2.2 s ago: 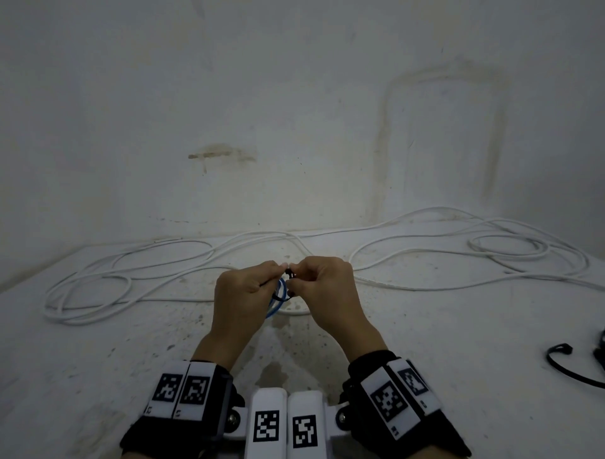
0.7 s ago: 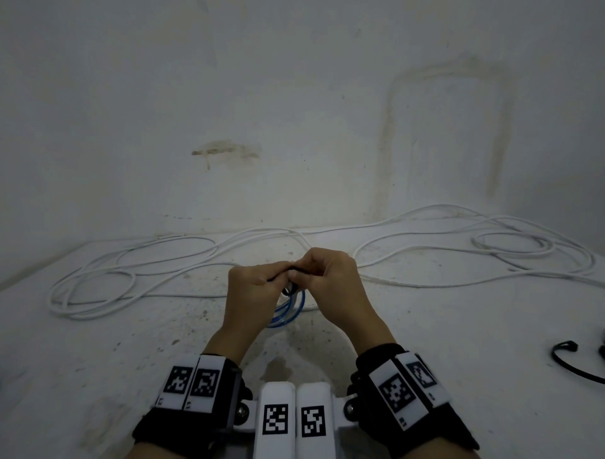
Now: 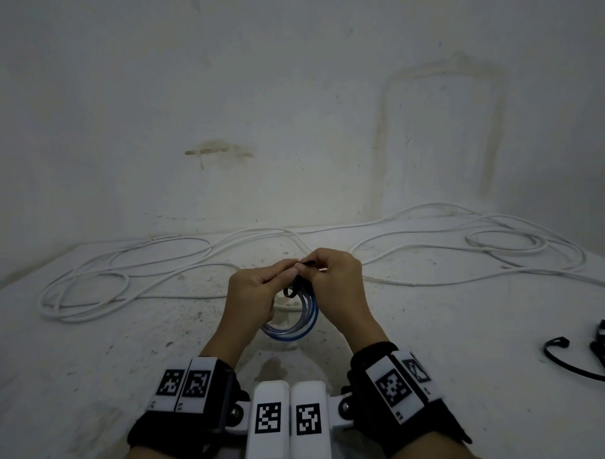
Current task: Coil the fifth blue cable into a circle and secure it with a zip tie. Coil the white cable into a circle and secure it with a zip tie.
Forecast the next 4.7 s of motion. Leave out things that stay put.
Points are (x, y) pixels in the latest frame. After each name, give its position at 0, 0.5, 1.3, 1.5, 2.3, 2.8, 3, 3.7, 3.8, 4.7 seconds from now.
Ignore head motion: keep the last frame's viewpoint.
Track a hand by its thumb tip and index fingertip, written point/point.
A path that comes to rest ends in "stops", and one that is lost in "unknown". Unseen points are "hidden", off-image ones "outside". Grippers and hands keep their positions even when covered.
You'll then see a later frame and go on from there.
coiled blue cable: (292, 314) (289, 320) (284, 315) (280, 297) (108, 251) outside outside outside outside outside
black zip tie: (293, 284) (297, 285) (309, 262) (283, 248) (101, 187) outside outside outside outside outside
long white cable: (265, 234) (265, 234) (265, 234) (265, 234) (265, 234) (265, 234) (265, 234) (265, 234) (265, 234) (195, 258)
left hand: (289, 271)/(292, 256) (299, 279)/(306, 271) (285, 280)/(291, 274) (272, 261)/(282, 260) (26, 226)/(54, 237) outside outside outside outside (127, 304)/(124, 307)
right hand: (300, 264)/(297, 268) (302, 267)/(299, 271) (320, 244)/(318, 255) (291, 274)/(293, 275) (82, 258)/(82, 240) outside outside outside outside/(11, 336) (290, 271)/(291, 275)

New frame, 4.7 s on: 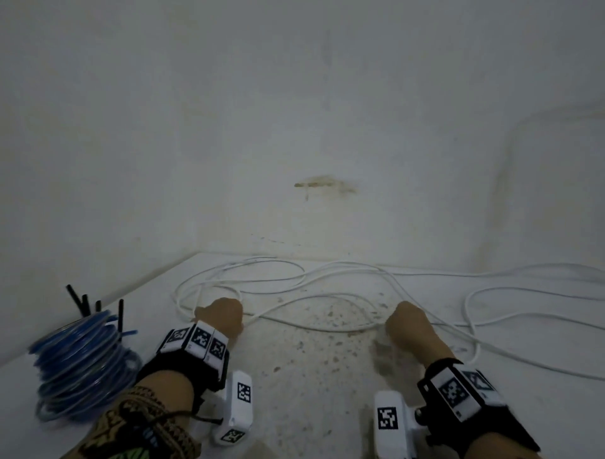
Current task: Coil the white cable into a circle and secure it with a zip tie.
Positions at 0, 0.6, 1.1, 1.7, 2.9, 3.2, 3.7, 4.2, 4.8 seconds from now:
long white cable: (321, 297) (436, 244) (399, 312) (411, 309) (486, 278) (454, 283) (360, 268) (379, 280) (365, 283)
left hand: (239, 318)/(236, 320) (393, 282)/(406, 264) (333, 327)/(336, 330) (347, 315)/(358, 309) (315, 306)/(295, 282) (378, 317)/(371, 361) (289, 269)/(304, 285) (316, 276)/(325, 295) (326, 288)/(339, 297)
right hand: (394, 319)/(393, 322) (362, 304)/(354, 304) (470, 285)/(461, 286) (369, 295)/(355, 298) (522, 271)/(519, 274) (487, 273)/(480, 274) (339, 373)/(333, 371) (428, 268)/(417, 271) (384, 297)/(376, 301)

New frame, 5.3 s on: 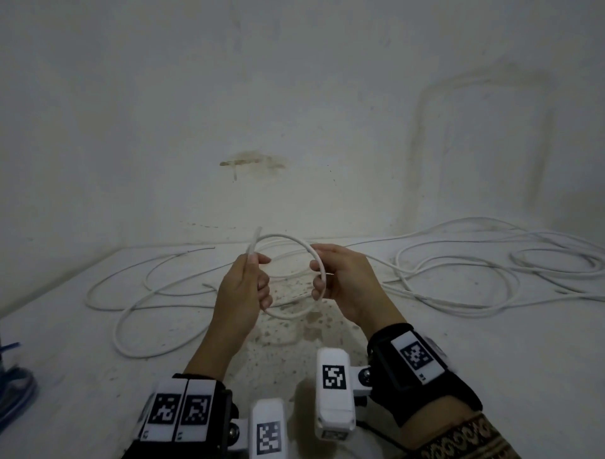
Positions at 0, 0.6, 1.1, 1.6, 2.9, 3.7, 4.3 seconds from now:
long white cable: (287, 275) (299, 302) (305, 314) (311, 308) (292, 303) (255, 258) (285, 302)
left hand: (252, 254)/(269, 264) (267, 269)/(279, 277) (287, 280)/(285, 304) (288, 285)/(291, 297) (277, 264)/(279, 282) (215, 235)/(217, 265) (255, 273)/(247, 286)
right hand: (313, 248)/(305, 249) (290, 278)/(292, 285) (297, 266)/(295, 266) (313, 250)/(312, 253) (293, 255)/(282, 262) (268, 281)/(279, 333) (317, 286)/(311, 288)

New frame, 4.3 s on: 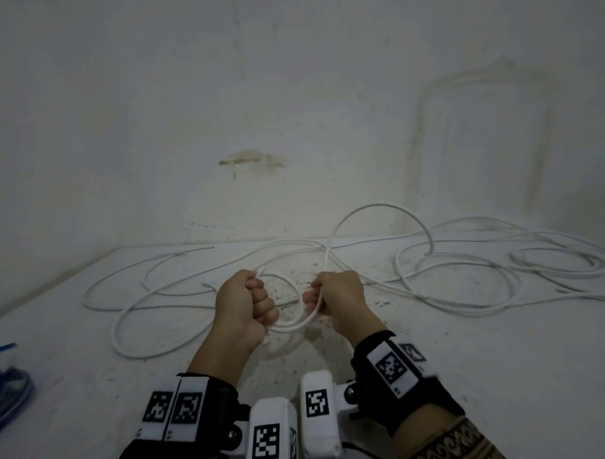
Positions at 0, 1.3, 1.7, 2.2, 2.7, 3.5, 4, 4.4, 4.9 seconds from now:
long white cable: (285, 302) (302, 337) (316, 344) (329, 306) (375, 278) (344, 296) (339, 278) (312, 255) (327, 291)
left hand: (256, 273)/(248, 285) (284, 310)/(286, 311) (276, 302)/(309, 283) (300, 277)/(299, 301) (343, 261)/(364, 285) (325, 262)/(334, 279) (312, 250)/(314, 271) (283, 243)/(289, 264) (307, 259)/(303, 278)
right hand: (318, 285)/(311, 287) (297, 311)/(305, 314) (311, 322)/(311, 321) (331, 278)/(337, 284) (396, 258)/(406, 264) (363, 257)/(360, 280) (382, 233)/(363, 270) (320, 296)/(323, 313) (366, 275)/(360, 270)

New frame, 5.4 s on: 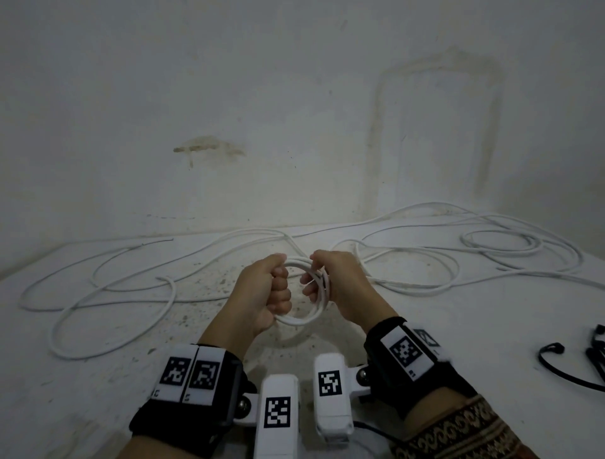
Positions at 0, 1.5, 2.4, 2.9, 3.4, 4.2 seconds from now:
long white cable: (300, 291) (324, 316) (323, 286) (313, 280) (296, 281) (253, 235)
left hand: (283, 255)/(275, 272) (288, 274)/(299, 274) (274, 250)/(282, 250) (293, 249)/(309, 272) (282, 231)/(273, 264) (208, 223)/(227, 246)
right hand: (311, 268)/(304, 275) (314, 294)/(314, 297) (328, 261)/(336, 268) (334, 255)/(335, 265) (312, 219)/(314, 263) (286, 252)/(286, 249)

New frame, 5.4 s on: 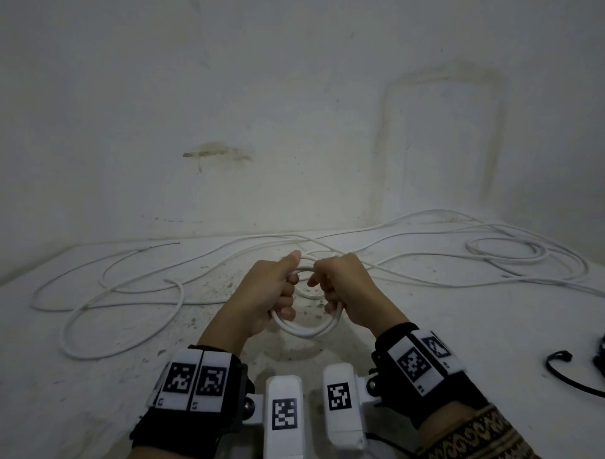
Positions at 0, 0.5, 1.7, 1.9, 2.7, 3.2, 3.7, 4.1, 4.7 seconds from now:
long white cable: (305, 303) (296, 294) (349, 254) (343, 258) (314, 289) (320, 288) (280, 257) (255, 240) (232, 249)
left hand: (301, 250)/(292, 280) (287, 249)/(273, 274) (278, 257)/(272, 275) (293, 266)/(305, 248) (290, 245)/(305, 270) (310, 245)/(315, 279) (247, 217)/(243, 255) (208, 216)/(225, 256) (194, 232)/(210, 257)
right hand: (317, 273)/(313, 281) (323, 267)/(298, 278) (359, 240)/(361, 248) (358, 246)/(362, 251) (321, 265)/(331, 274) (332, 262)/(343, 271) (318, 231)/(308, 275) (289, 259)/(260, 318) (290, 236)/(287, 229)

